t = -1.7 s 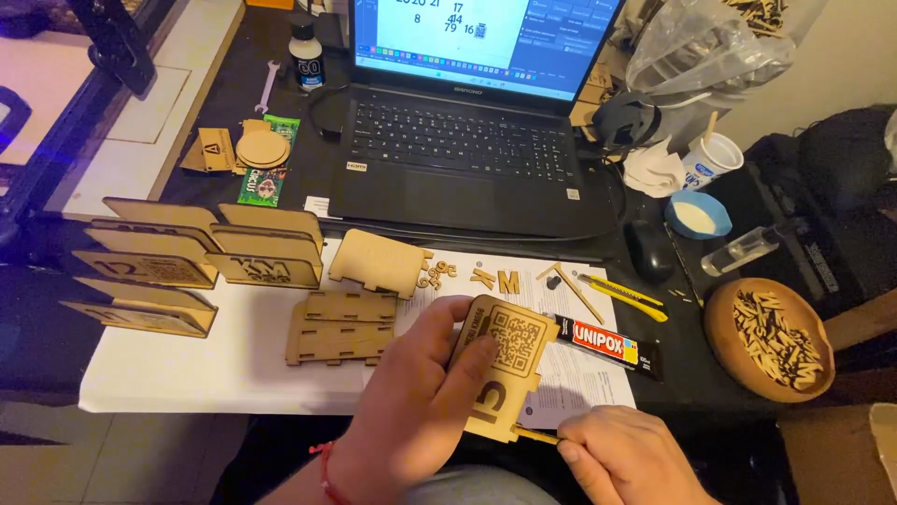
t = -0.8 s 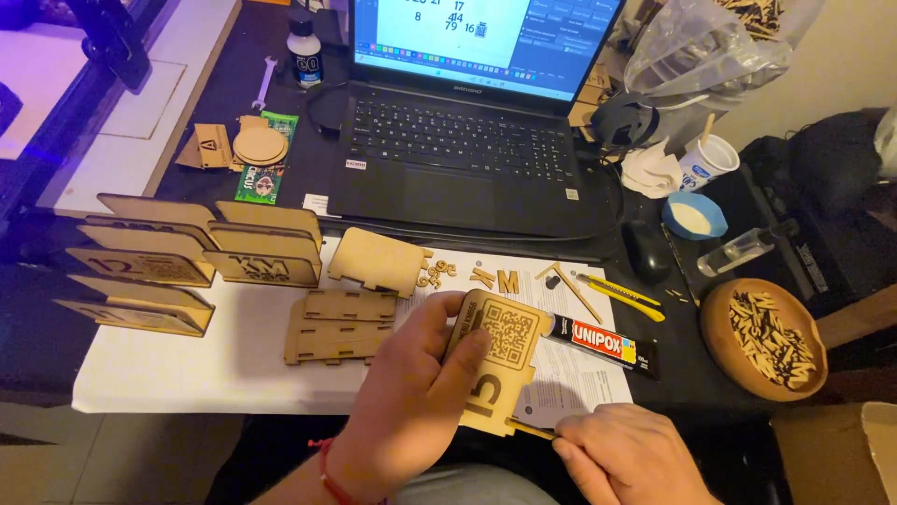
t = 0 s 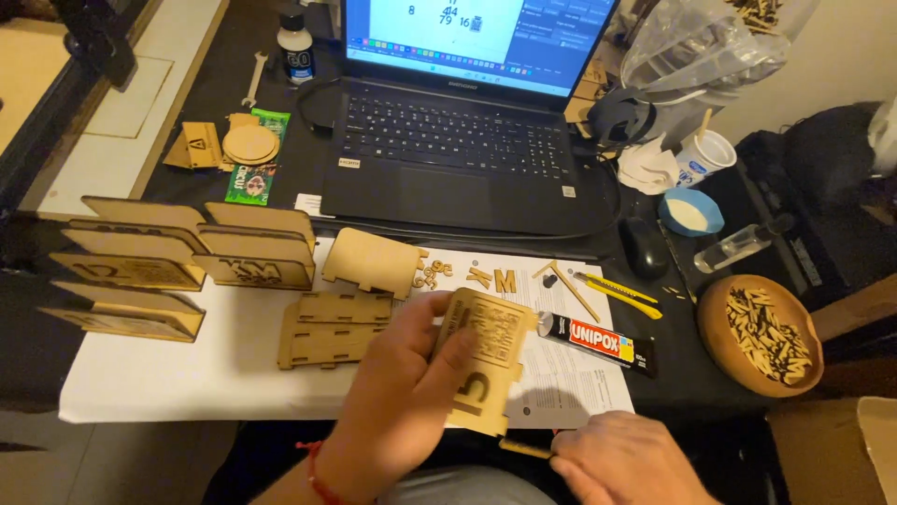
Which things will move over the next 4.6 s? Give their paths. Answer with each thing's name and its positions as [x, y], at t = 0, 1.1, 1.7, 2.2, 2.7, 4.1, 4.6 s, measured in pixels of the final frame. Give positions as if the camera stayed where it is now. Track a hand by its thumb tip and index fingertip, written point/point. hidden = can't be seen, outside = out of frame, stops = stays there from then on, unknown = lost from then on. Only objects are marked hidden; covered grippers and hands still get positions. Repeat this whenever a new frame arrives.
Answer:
wooden plaque engraved with 15 and a QR code: [479, 362] [401, 347] [387, 353] [398, 356] [458, 363] [473, 369] [470, 371]
thin wooden applicator stick: [528, 450] [547, 348] [538, 333] [552, 311] [577, 357] [527, 437] [526, 430]
left hand: [476, 334]/[482, 320] [387, 324]/[388, 302] [373, 330]/[374, 303] [388, 334]/[388, 308] [449, 338]/[459, 313] [459, 343]/[466, 316] [457, 343]/[463, 315]
right hand: [557, 463]/[560, 454] [560, 374]/[562, 360] [548, 357]/[552, 342] [572, 342]/[567, 328] [603, 376]/[598, 368] [557, 452]/[551, 433] [555, 444]/[547, 433]

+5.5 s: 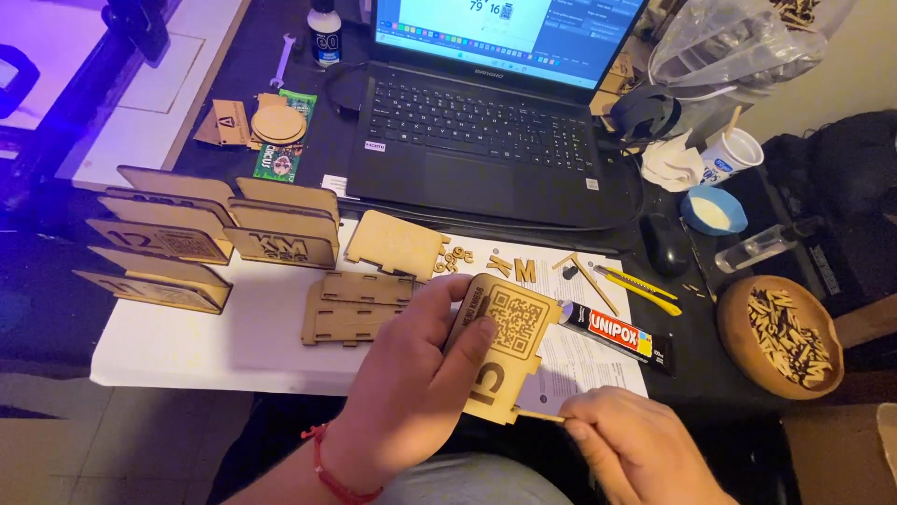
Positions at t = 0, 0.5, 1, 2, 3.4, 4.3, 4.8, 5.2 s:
wooden plaque engraved with 15 and a QR code: [499, 349] [500, 349] [489, 352] [522, 374] [523, 387] [542, 400] [546, 408] [538, 405]
thin wooden applicator stick: [544, 417] [540, 419] [581, 406] [559, 428] [606, 426] [566, 426] [562, 439] [571, 453]
left hand: [488, 322]/[492, 298] [492, 321]/[496, 297] [482, 331]/[485, 300] [509, 331]/[525, 329] [509, 338]/[534, 340] [528, 355]/[548, 362] [536, 358]/[563, 362] [543, 352]/[566, 364]
right hand: [572, 431]/[565, 423] [570, 428]/[560, 423] [603, 419]/[584, 433] [582, 436]/[563, 431] [615, 429]/[613, 428] [568, 437]/[542, 437] [561, 450]/[537, 449] [571, 459]/[560, 468]

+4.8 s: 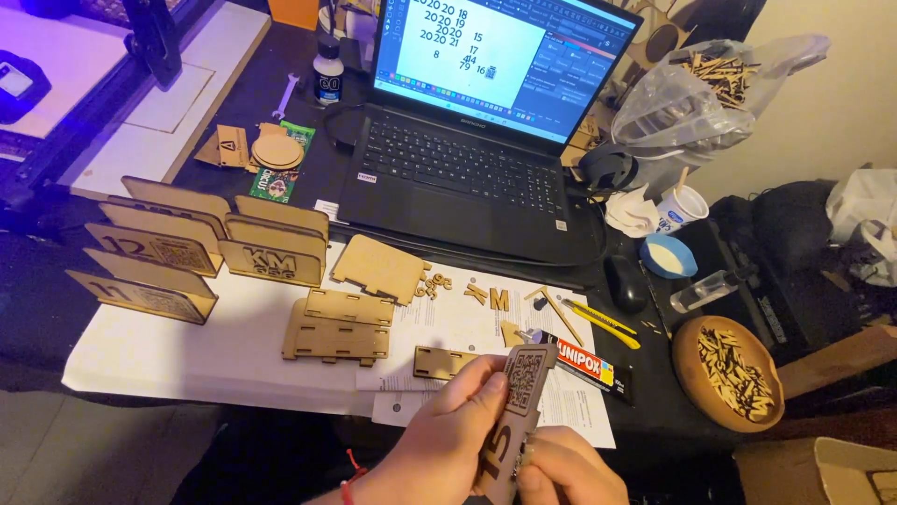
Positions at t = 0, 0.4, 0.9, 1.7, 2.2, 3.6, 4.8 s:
wooden plaque engraved with 15 and a QR code: [513, 422] [506, 420] [502, 414] [484, 375] [499, 390] [509, 417] [507, 413]
thin wooden applicator stick: [527, 450] [534, 463] [549, 452] [526, 445] [542, 456] [565, 422] [556, 415]
left hand: [505, 374]/[529, 380] [512, 369]/[532, 381] [518, 366]/[531, 393] [453, 323]/[493, 316] [462, 353]/[485, 329] [492, 359]/[517, 378] [491, 363]/[515, 374]
right hand: [525, 459]/[503, 463] [534, 465]/[524, 479] [580, 468]/[567, 458] [530, 491]/[528, 461] [561, 484]/[545, 477] [611, 432]/[595, 418] [587, 428]/[564, 412]

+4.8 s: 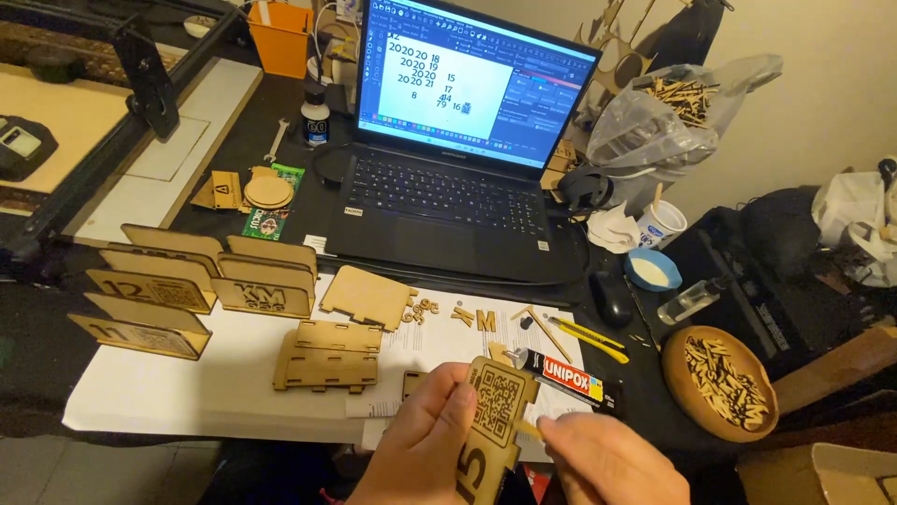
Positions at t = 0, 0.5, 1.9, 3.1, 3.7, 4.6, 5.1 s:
wooden plaque engraved with 15 and a QR code: [486, 432] [499, 441] [490, 445] [495, 465] [499, 467] [497, 471] [423, 409]
thin wooden applicator stick: [531, 431] [538, 458] [567, 417] [562, 461] [592, 479] [573, 453] [612, 374]
left hand: [469, 384]/[494, 393] [477, 393]/[501, 401] [476, 398]/[497, 405] [483, 428]/[494, 417] [483, 439]/[492, 423] [476, 448]/[487, 429] [378, 455]/[404, 420]
right hand: [562, 443]/[538, 427] [560, 459]/[540, 449] [581, 425]/[575, 415] [589, 454]/[571, 439] [612, 469]/[590, 456] [599, 448]/[571, 442] [630, 383]/[616, 377]

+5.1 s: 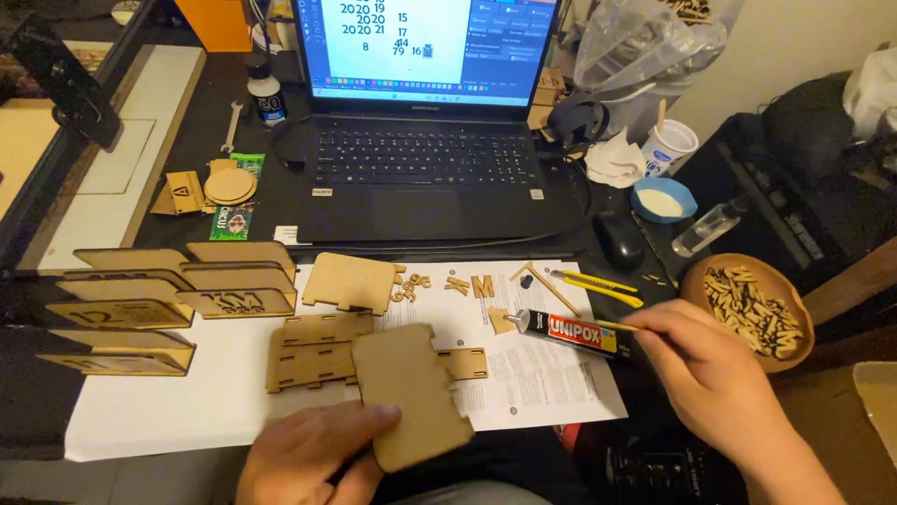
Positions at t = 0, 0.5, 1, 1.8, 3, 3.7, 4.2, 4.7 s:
wooden plaque engraved with 15 and a QR code: [411, 397] [376, 379] [375, 382] [358, 384] [435, 385] [444, 389] [446, 387] [431, 366]
thin wooden applicator stick: [618, 327] [518, 298] [520, 275] [508, 306] [510, 346] [511, 349] [524, 335] [566, 362]
left hand: [370, 451]/[390, 413] [353, 403]/[350, 397] [347, 402]/[345, 404] [332, 405]/[327, 407] [412, 412]/[398, 355] [415, 406]/[403, 352] [415, 398]/[403, 345] [411, 392]/[401, 341]
right hand: [639, 335]/[623, 329] [548, 291]/[532, 289] [537, 281]/[526, 283] [546, 282]/[509, 291] [534, 357]/[528, 344] [560, 359]/[554, 346] [580, 361]/[572, 350] [585, 378]/[572, 361]

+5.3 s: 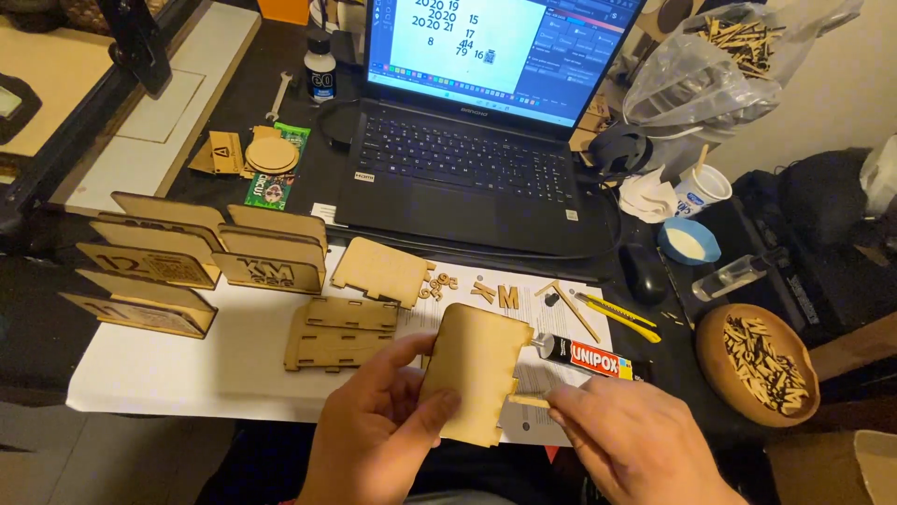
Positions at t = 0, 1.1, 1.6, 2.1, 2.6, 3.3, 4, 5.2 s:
wooden plaque engraved with 15 and a QR code: [474, 375] [475, 372] [478, 369] [481, 377] [483, 380] [489, 386] stops
thin wooden applicator stick: [530, 401] [517, 435] [530, 438] [530, 446] [531, 446] [534, 457] [541, 446] [533, 458]
left hand: [452, 403]/[442, 344] [449, 400]/[438, 342] [456, 398]/[439, 338] [461, 399]/[449, 343] [465, 403]/[451, 345] [470, 406]/[456, 350] [464, 406]/[452, 349] [461, 411]/[453, 353]
right hand: [563, 422]/[556, 401] [566, 447]/[561, 426] [556, 457]/[557, 440] [559, 464]/[554, 441] [560, 464]/[555, 440] [566, 475]/[556, 452] [568, 465]/[555, 444] [556, 475]/[547, 464]

